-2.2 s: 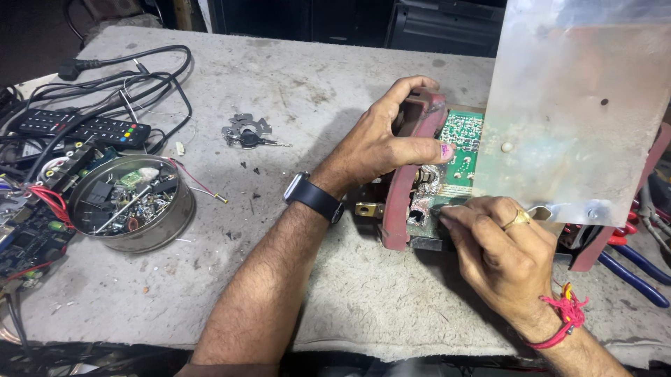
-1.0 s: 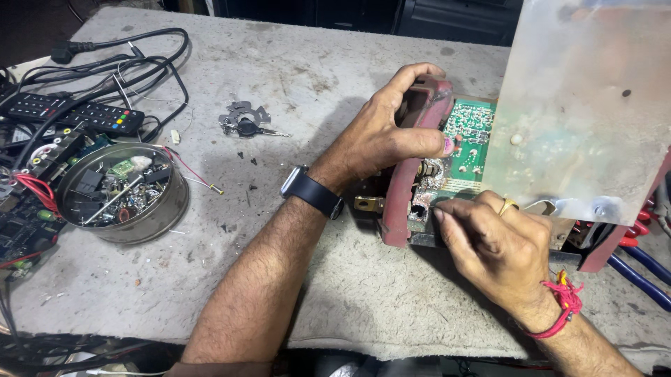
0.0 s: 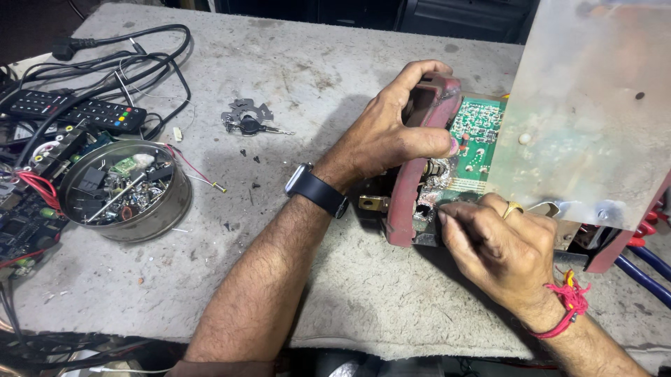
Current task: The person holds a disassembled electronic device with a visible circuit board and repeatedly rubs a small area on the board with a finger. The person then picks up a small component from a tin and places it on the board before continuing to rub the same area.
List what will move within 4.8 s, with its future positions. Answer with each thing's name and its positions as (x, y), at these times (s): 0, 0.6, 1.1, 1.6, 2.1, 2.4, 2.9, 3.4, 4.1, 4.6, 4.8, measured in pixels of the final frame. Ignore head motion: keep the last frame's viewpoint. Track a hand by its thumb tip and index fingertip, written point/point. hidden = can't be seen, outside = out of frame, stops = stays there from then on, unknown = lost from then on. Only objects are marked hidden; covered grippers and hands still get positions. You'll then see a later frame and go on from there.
right hand: (445, 219)/(449, 211) (445, 221)/(449, 213) (448, 213)/(453, 207) (445, 217)/(450, 210) (444, 213)/(448, 207) (437, 210)/(440, 203) (437, 207)/(441, 201) (440, 207)/(440, 197) (437, 208)/(438, 200) stops

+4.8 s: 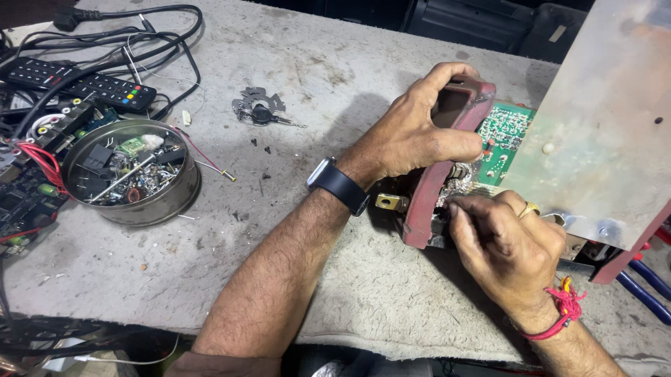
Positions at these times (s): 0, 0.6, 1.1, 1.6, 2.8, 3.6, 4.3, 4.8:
open electronic device with red end panels and circuit board: (556, 180) (558, 181) (558, 181) (559, 183) (560, 187) (561, 197) (591, 201) (503, 148)
small thin metal blade: hidden hidden hidden hidden (536, 199) (589, 326) (669, 375) hidden
left hand: (470, 152)/(476, 75) (471, 151)/(475, 74) (473, 154)/(477, 72) (470, 153)/(477, 77) (473, 152)/(472, 73) (531, 148)/(509, 81) (536, 148)/(483, 100) (527, 139)/(491, 73)
right hand: (456, 211)/(462, 203) (458, 211)/(462, 204) (455, 214)/(460, 209) (453, 215)/(462, 209) (545, 211)/(553, 210) (630, 345)/(666, 346) outside (465, 299)/(461, 281)

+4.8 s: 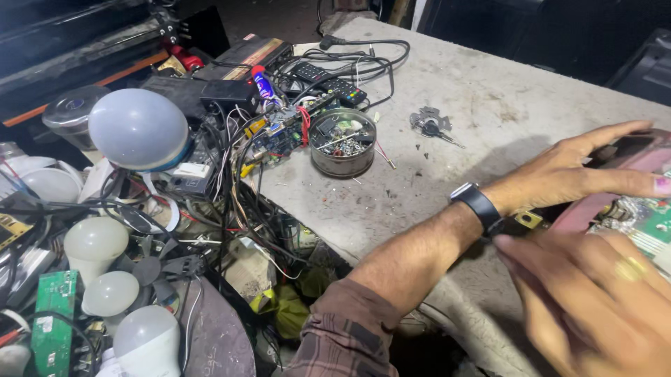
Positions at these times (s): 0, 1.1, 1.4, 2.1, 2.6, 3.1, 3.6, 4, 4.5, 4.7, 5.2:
open electronic device with red end panels and circuit board: (634, 199) outside outside outside outside outside outside outside outside stops
round metal tin of small components: (343, 142) (343, 142) (343, 142) (425, 113) hidden hidden hidden hidden hidden hidden hidden
left hand: (652, 189)/(651, 129) (656, 199)/(640, 130) (495, 181)/(470, 134) (457, 169)/(464, 153) (565, 181)/(579, 179) (589, 161)/(609, 161) (614, 111)/(601, 154) (583, 92)/(584, 121) (503, 101)/(509, 97) (503, 116)/(490, 117) (477, 301)/(467, 263)
right hand: (511, 263)/(506, 235) outside outside outside outside outside outside outside outside outside outside

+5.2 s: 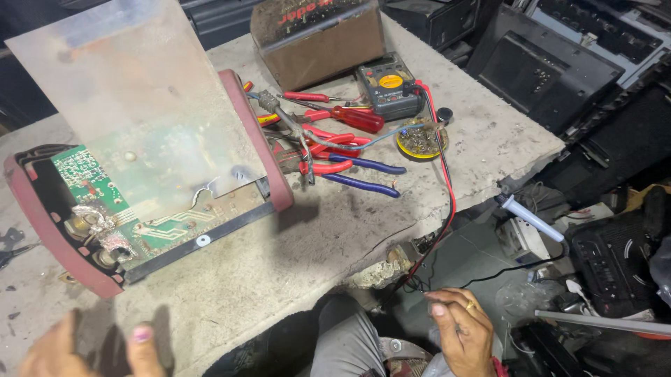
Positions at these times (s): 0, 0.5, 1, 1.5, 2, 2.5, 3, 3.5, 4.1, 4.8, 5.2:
small yellow tin of soldering flux: (421, 139) (421, 139) (434, 129) (386, 248) (308, 251) (310, 228) (276, 251) stops
small thin metal blade: (15, 336) (15, 336) (15, 336) (15, 336) (15, 336) (15, 336) (15, 336) outside (175, 317) (284, 330) (283, 327)
left hand: (134, 325)/(80, 321) (233, 308)/(199, 292) (230, 300)/(214, 293) (342, 266)/(302, 225) (288, 251)/(293, 242) (286, 230)/(274, 204) (226, 279)/(209, 258) (2, 325)/outside (149, 341)/(138, 307) (240, 365)/(223, 302) (244, 357)/(228, 305)
right hand: (435, 302)/(433, 296) (472, 163)/(502, 131) (433, 150)/(480, 104) (423, 238)/(435, 222) (321, 215)/(317, 194) (366, 225)/(353, 213) (311, 189)/(316, 169) (293, 187)/(303, 171) (310, 258)/(321, 239) (302, 306)/(304, 318) (296, 322)/(297, 315)

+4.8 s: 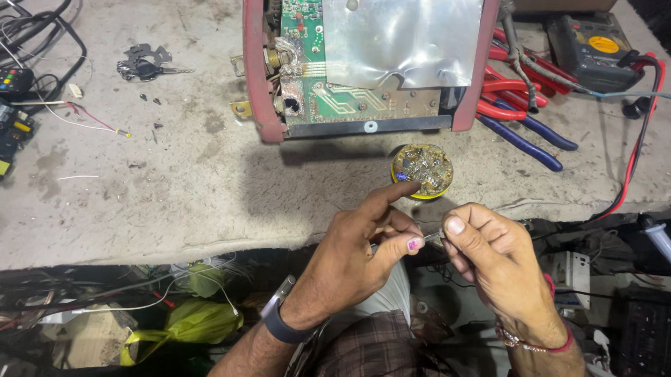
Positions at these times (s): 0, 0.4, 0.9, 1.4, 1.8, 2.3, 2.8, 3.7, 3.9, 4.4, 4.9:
open electronic device with red end panels and circuit board: (367, 63) (367, 63) (367, 63) (367, 63) (367, 63) (367, 63) (367, 63) (367, 63) (367, 63) (367, 63) (350, 26)
small thin metal blade: (433, 236) (430, 233) (473, 163) (455, 154) (451, 155) (451, 159) (456, 154) (472, 151) (471, 140) (327, 77) (257, 53)
left hand: (419, 242)/(415, 182) (418, 239)/(410, 188) (425, 214)/(392, 150) (433, 198)/(399, 125) (430, 194)/(399, 122) (430, 192)/(399, 123) (426, 194)/(405, 124) (431, 192)/(401, 122) (422, 197)/(393, 121) outside outside
right hand: (456, 222)/(446, 235) (446, 234)/(439, 230) (486, 167)/(483, 167) (470, 151)/(469, 153) (462, 145)/(466, 146) (464, 149)/(469, 150) (466, 151)/(473, 151) (490, 152)/(484, 153) (489, 144)/(485, 141) (345, 80)/(346, 68) (259, 54)/(260, 43)

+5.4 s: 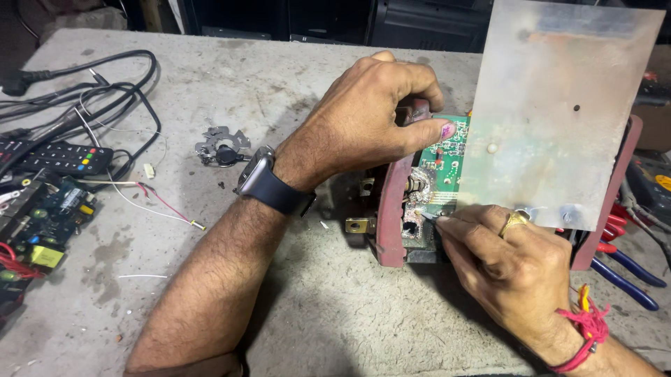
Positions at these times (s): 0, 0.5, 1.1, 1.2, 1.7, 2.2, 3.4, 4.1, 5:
open electronic device with red end panels and circuit board: (503, 183) (497, 192) (493, 196) (491, 197) (485, 200) (494, 194) (494, 194) (487, 200) (487, 195)
small thin metal blade: (428, 216) (432, 221) (418, 219) (414, 219) (411, 229) (446, 234) hidden hidden hidden
left hand: (443, 130)/(433, 109) (440, 136)/(424, 121) (397, 200)/(427, 98) (381, 203)/(425, 98) (388, 232)/(428, 91) (403, 227)/(458, 74) (329, 54)/outside (405, 116)/(414, 98) (404, 114)/(412, 96)
right hand: (448, 236)/(447, 222) (461, 270)/(444, 229) (439, 238)/(435, 222) (433, 234)/(432, 221) (414, 229)/(438, 228) (474, 244)/(482, 236) (554, 284)/(577, 268) (394, 304)/(410, 236) (387, 288)/(401, 223)

